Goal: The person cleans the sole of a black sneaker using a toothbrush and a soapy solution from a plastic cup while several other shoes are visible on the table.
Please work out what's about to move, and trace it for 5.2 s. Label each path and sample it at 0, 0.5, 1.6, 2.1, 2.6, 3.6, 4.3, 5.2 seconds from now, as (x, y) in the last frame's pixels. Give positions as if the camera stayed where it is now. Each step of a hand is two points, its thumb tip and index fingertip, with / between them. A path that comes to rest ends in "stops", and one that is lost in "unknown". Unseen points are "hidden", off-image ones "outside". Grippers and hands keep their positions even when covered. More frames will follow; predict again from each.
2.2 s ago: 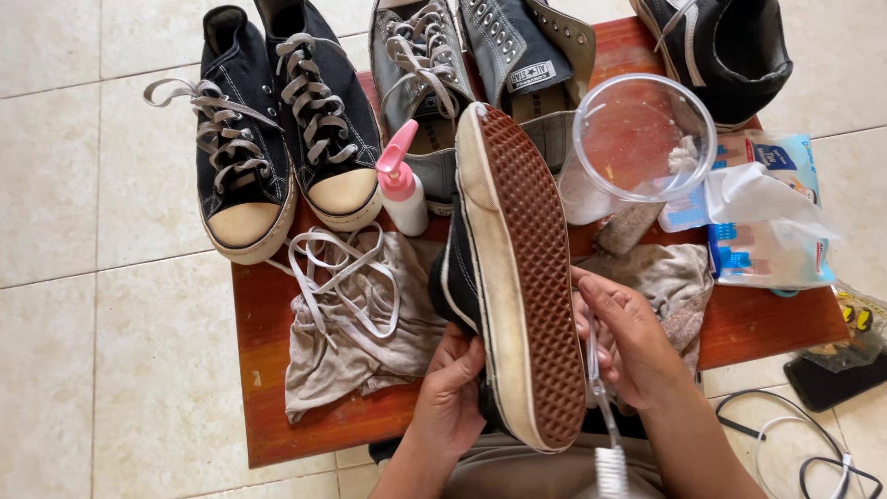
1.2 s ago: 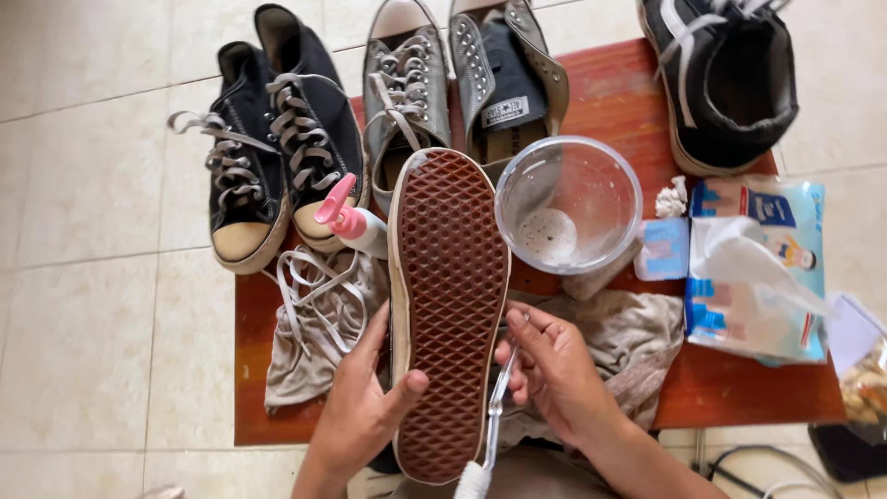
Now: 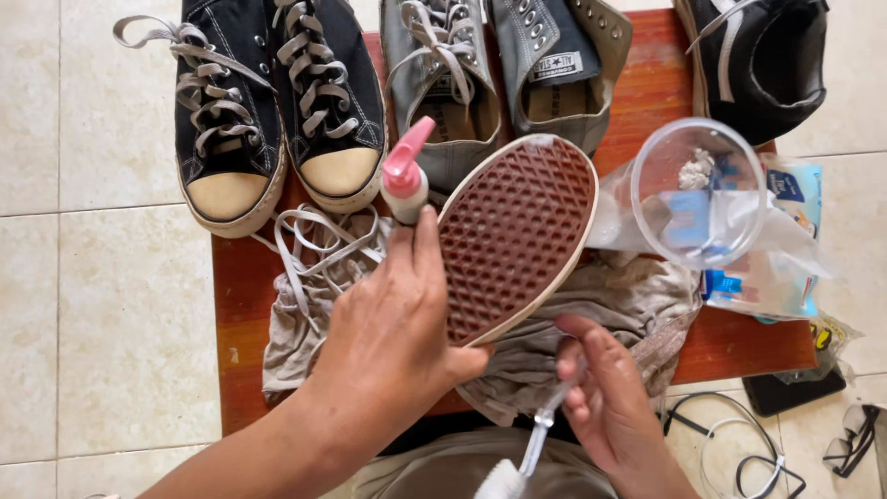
black sneaker with brown waffle sole: (474, 277) (405, 352) (483, 324) (460, 315) (460, 317) (469, 319) (460, 319) (456, 322)
clear toothbrush: (543, 420) (641, 365) (749, 249) (674, 253) (577, 175) (671, 171) (641, 259) (649, 329)
clear plastic cup: (682, 198) (682, 198) (682, 198) (634, 202) (535, 152) (558, 167) stops
left hand: (484, 355)/(424, 202) (410, 408)/(419, 278) (503, 360)/(550, 311) (487, 415)/(505, 398) (478, 406)/(494, 391) (484, 397)/(500, 391) (496, 388)/(498, 392) (501, 382)/(497, 388)
right hand: (594, 336)/(564, 323) (743, 319)/(712, 303) (858, 317)/(835, 274) (669, 242)/(650, 251) (567, 167)/(549, 162) (684, 177)/(687, 162) (694, 313)/(706, 302) (654, 370)/(664, 338)

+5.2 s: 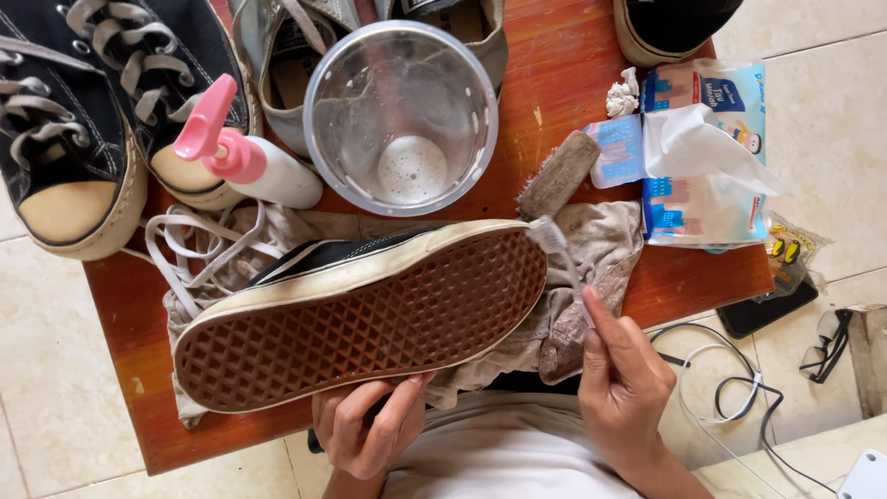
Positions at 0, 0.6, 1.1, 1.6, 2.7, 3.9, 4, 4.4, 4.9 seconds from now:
black sneaker with brown waffle sole: (363, 316) (363, 313) (353, 308) (347, 309) (346, 304) (334, 312) stops
clear toothbrush: (578, 288) (564, 297) (591, 280) (532, 284) (541, 212) (529, 214) (530, 205) (532, 179) (524, 196)
left hand: (423, 373)/(416, 382) (442, 367)/(415, 369) (414, 365)/(377, 367) (411, 367)/(327, 368) (456, 346)/(436, 345) stops
right hand: (588, 332)/(593, 296) (587, 331)/(575, 300) (606, 284)/(589, 274) (535, 258)/(522, 224) (528, 149)/(567, 178) (491, 200)/(530, 175) (487, 172)/(516, 159) (497, 91)/(549, 109) (469, 137)/(490, 133)

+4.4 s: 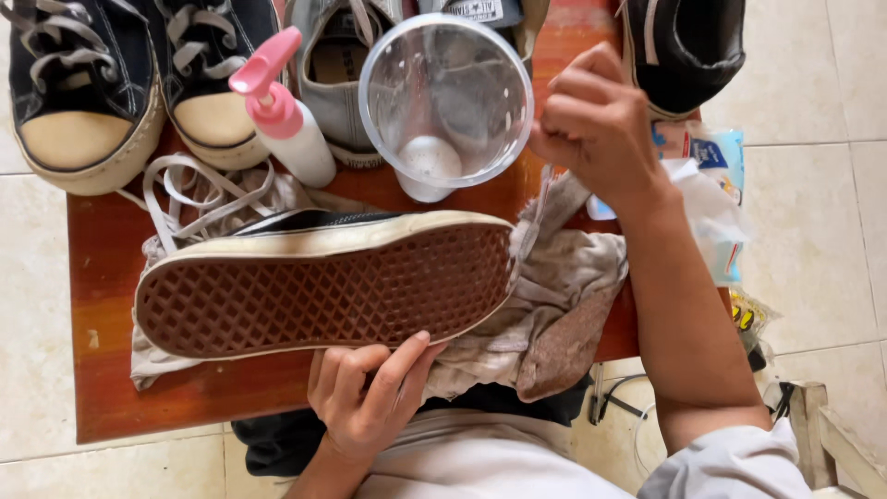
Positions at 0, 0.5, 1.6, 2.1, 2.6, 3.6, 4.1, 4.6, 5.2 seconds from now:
clear toothbrush: (542, 191) (529, 210) (520, 220) (540, 176) (515, 212) (518, 201) (521, 195) (525, 198) (520, 205)
left hand: (441, 346)/(425, 337) (439, 343)/(426, 337) (435, 343)/(424, 338) (438, 346)/(425, 338) (436, 344)/(425, 337) (437, 342)/(426, 337) (436, 343)/(425, 338) (437, 345)/(428, 346) (449, 339)/(420, 298)
right hand: (524, 106)/(566, 131) (487, 147)/(507, 148) (476, 176)/(495, 165) (550, 100)/(577, 126) (482, 139)/(515, 159) (499, 115)/(540, 152) (505, 106)/(537, 149) (512, 112)/(554, 152) (502, 115)/(548, 158)

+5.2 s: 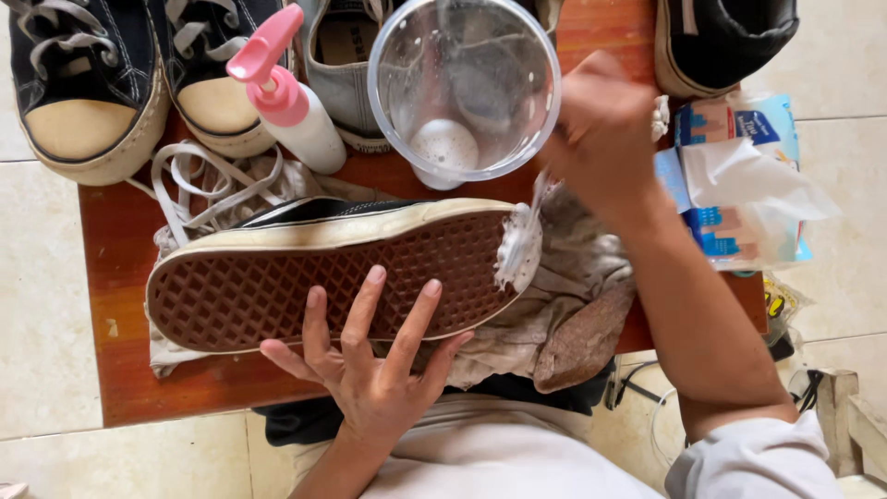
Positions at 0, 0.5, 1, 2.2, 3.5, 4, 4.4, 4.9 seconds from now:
clear toothbrush: (539, 193) (547, 171) (552, 160) (530, 196) (529, 191) (541, 206) (530, 242) (555, 195)
right hand: (521, 95)/(571, 141) (576, 92)/(577, 127) (569, 58)/(606, 105) (526, 101)/(530, 138) (525, 99)/(535, 136) (540, 131)/(556, 164) (492, 174)/(516, 193) (562, 108)/(589, 146)

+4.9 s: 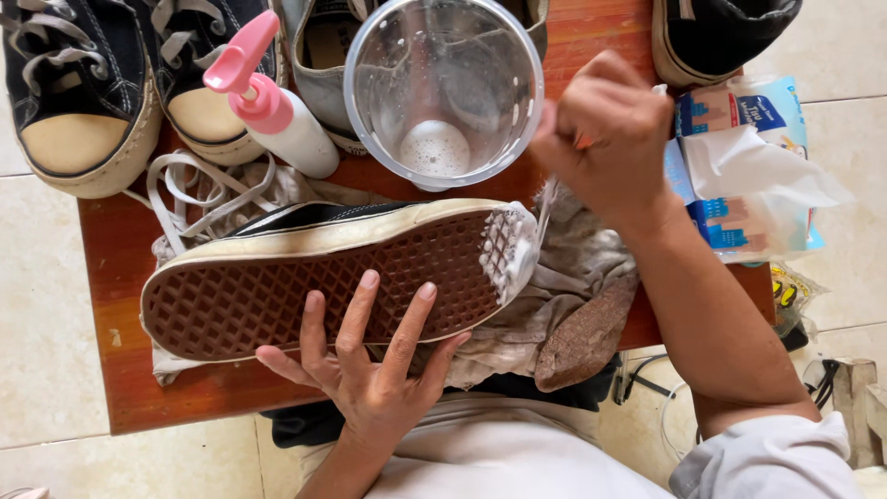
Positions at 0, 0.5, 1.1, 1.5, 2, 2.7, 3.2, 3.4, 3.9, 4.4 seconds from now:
clear toothbrush: (549, 194) (529, 233) (530, 226) (525, 240) (555, 168) (559, 167) (532, 199) (558, 161) (529, 205) (548, 174)
right hand: (553, 104)/(582, 143) (512, 157)/(524, 189) (510, 148)/(530, 180) (484, 166)/(501, 191) (562, 66)/(608, 114) (568, 66)/(610, 109) (483, 131)/(505, 145) (574, 57)/(604, 106) (474, 146)/(496, 142) (566, 64)/(606, 121)

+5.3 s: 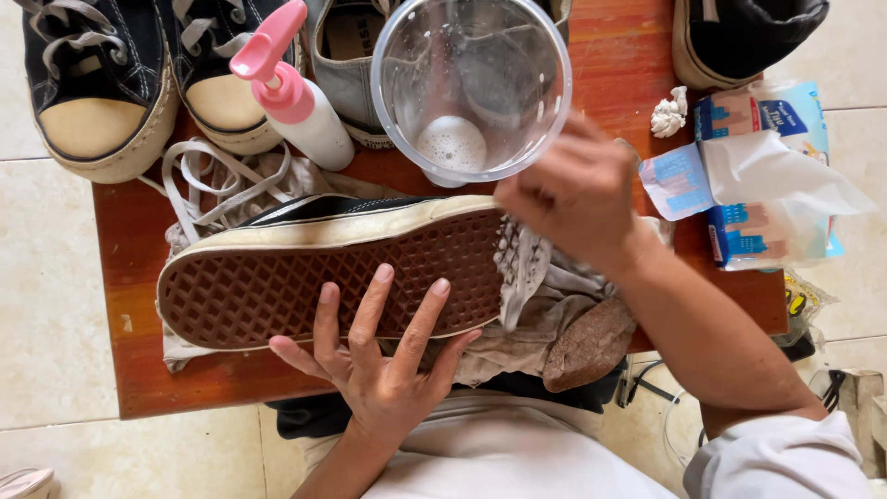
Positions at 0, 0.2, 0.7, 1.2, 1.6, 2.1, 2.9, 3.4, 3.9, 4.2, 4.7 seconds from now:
clear toothbrush: (528, 249) (556, 195) (532, 243) (560, 193) (559, 192) (523, 253) (562, 160) (558, 169) (540, 188) (530, 201) (563, 161)
right hand: (519, 163)/(529, 201) (584, 108)/(599, 151) (520, 155)/(534, 185) (593, 84)/(619, 146) (596, 89)/(606, 144) (504, 164)/(514, 190) (598, 61)/(610, 103) (595, 72)/(605, 125) (560, 79)/(543, 113) (534, 99)/(541, 143) (600, 62)/(611, 108)

